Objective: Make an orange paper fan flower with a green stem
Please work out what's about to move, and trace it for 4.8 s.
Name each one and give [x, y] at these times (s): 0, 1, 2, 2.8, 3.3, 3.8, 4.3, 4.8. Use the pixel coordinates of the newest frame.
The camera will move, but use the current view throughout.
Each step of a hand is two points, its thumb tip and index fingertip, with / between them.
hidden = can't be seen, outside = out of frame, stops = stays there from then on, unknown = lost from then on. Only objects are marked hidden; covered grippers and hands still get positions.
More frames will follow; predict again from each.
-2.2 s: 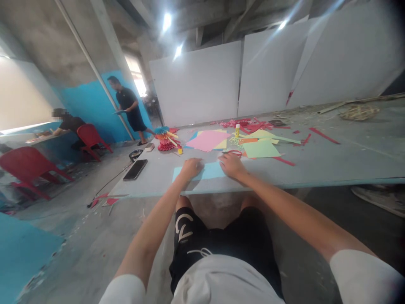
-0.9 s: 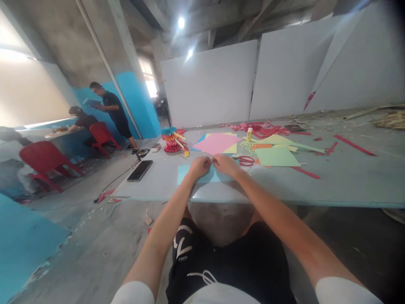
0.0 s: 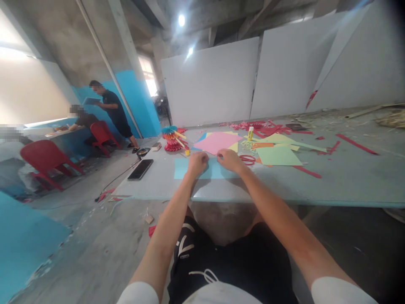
light blue paper sheet: [212, 169] [211, 170] [215, 168] [224, 163] [216, 156] [213, 160] [210, 158] [207, 156]
left hand: [204, 160]/[208, 161] [205, 160]/[208, 161] [205, 161]/[207, 163] [201, 160]/[203, 161] [197, 151]/[199, 149] [210, 154]/[210, 154] [206, 153]/[206, 156] [199, 152]/[200, 155]
right hand: [219, 157]/[217, 158] [215, 159]/[214, 159] [223, 156]/[221, 158] [245, 149]/[242, 150] [234, 147]/[230, 148] [217, 155]/[214, 155] [226, 152]/[224, 154] [241, 149]/[237, 150]

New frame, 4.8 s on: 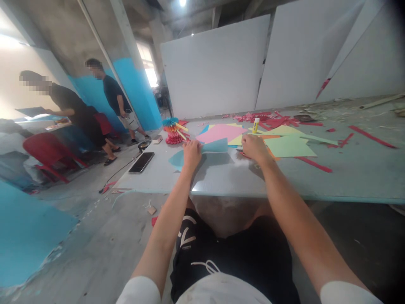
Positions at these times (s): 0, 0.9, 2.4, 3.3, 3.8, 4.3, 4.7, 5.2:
light blue paper sheet: [209, 149] [218, 150] [220, 148] [220, 151] [220, 153] [218, 163] stops
left hand: [201, 145]/[202, 148] [208, 149]/[208, 151] [208, 150]/[210, 152] [216, 149]/[214, 141] [215, 146]/[215, 143] [211, 143]/[215, 153] [212, 144]/[216, 150] [212, 144]/[215, 148]
right hand: [245, 142]/[240, 143] [231, 144]/[228, 146] [237, 139]/[235, 140] unknown

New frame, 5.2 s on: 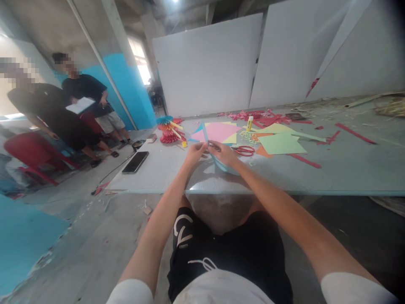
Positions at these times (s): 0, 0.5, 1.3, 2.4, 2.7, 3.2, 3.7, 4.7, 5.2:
light blue paper sheet: [215, 160] [212, 161] [209, 152] [206, 158] [206, 155] [210, 156] [210, 159] stops
left hand: [207, 143]/[210, 147] [209, 143]/[210, 149] [196, 139]/[195, 142] [196, 140]/[198, 145] [199, 137]/[202, 142] [207, 144]/[206, 148] [202, 145]/[198, 140] stops
right hand: [208, 148]/[207, 141] [212, 151]/[208, 143] [219, 136]/[216, 135] [215, 150]/[212, 144] [214, 150]/[211, 143] [206, 151]/[202, 151] unknown

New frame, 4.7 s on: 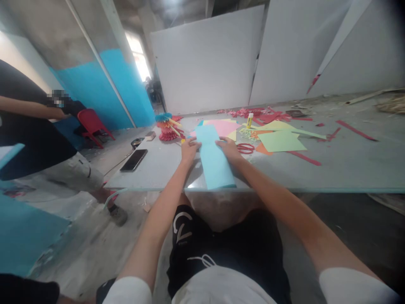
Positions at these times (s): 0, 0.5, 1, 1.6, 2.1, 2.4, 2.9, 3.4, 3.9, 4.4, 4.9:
light blue paper sheet: [213, 156] [212, 156] [211, 156] [220, 167] [215, 160] [214, 158] [217, 152] [212, 148] [212, 150] [215, 148] [233, 112]
left hand: [202, 143]/[198, 138] [201, 144]/[197, 139] [199, 145]/[197, 139] [204, 150]/[210, 148] [204, 149]/[205, 151] [201, 148]/[202, 150] [195, 145]/[196, 147] [190, 147]/[191, 147] [196, 145]/[199, 146] [192, 143]/[194, 144] [192, 141]/[194, 143]
right hand: [216, 142]/[217, 139] [219, 142]/[221, 147] [221, 145]/[222, 148] [210, 150]/[210, 154] [212, 148]/[212, 151] [217, 146]/[217, 148] [235, 138]/[233, 140] [249, 133]/[246, 133] [218, 143]/[214, 138] [226, 135]/[224, 138] [255, 118]/[251, 115]

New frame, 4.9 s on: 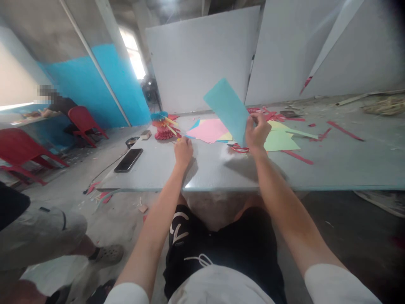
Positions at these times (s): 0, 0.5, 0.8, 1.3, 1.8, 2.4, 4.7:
light blue paper sheet: [230, 111] [208, 142] [207, 147] [207, 144] [206, 145] [208, 147] [207, 153]
left hand: [189, 141]/[190, 142] [197, 140]/[199, 135] [202, 145]/[204, 147] [198, 142]/[200, 144] [196, 143]/[200, 146] [205, 147]/[206, 148] unknown
right hand: [252, 118]/[248, 115] [215, 138]/[213, 138] [209, 144]/[209, 145] [221, 139]/[219, 141] [217, 138]/[215, 136] [208, 145]/[208, 147] [208, 145]/[207, 138]

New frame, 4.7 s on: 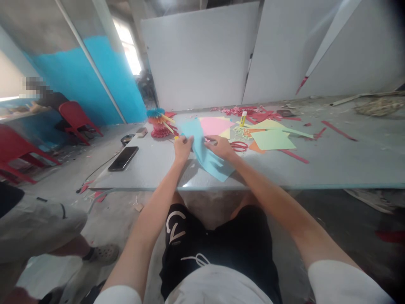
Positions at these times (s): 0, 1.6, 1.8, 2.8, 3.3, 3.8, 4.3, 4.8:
light blue paper sheet: [204, 152] [215, 175] [210, 176] [207, 177] [211, 176] [210, 173] [210, 173] [211, 168]
right hand: [205, 144]/[204, 137] [218, 145]/[221, 138] [218, 142]/[217, 137] [223, 146]/[219, 147] [223, 143]/[222, 141] stops

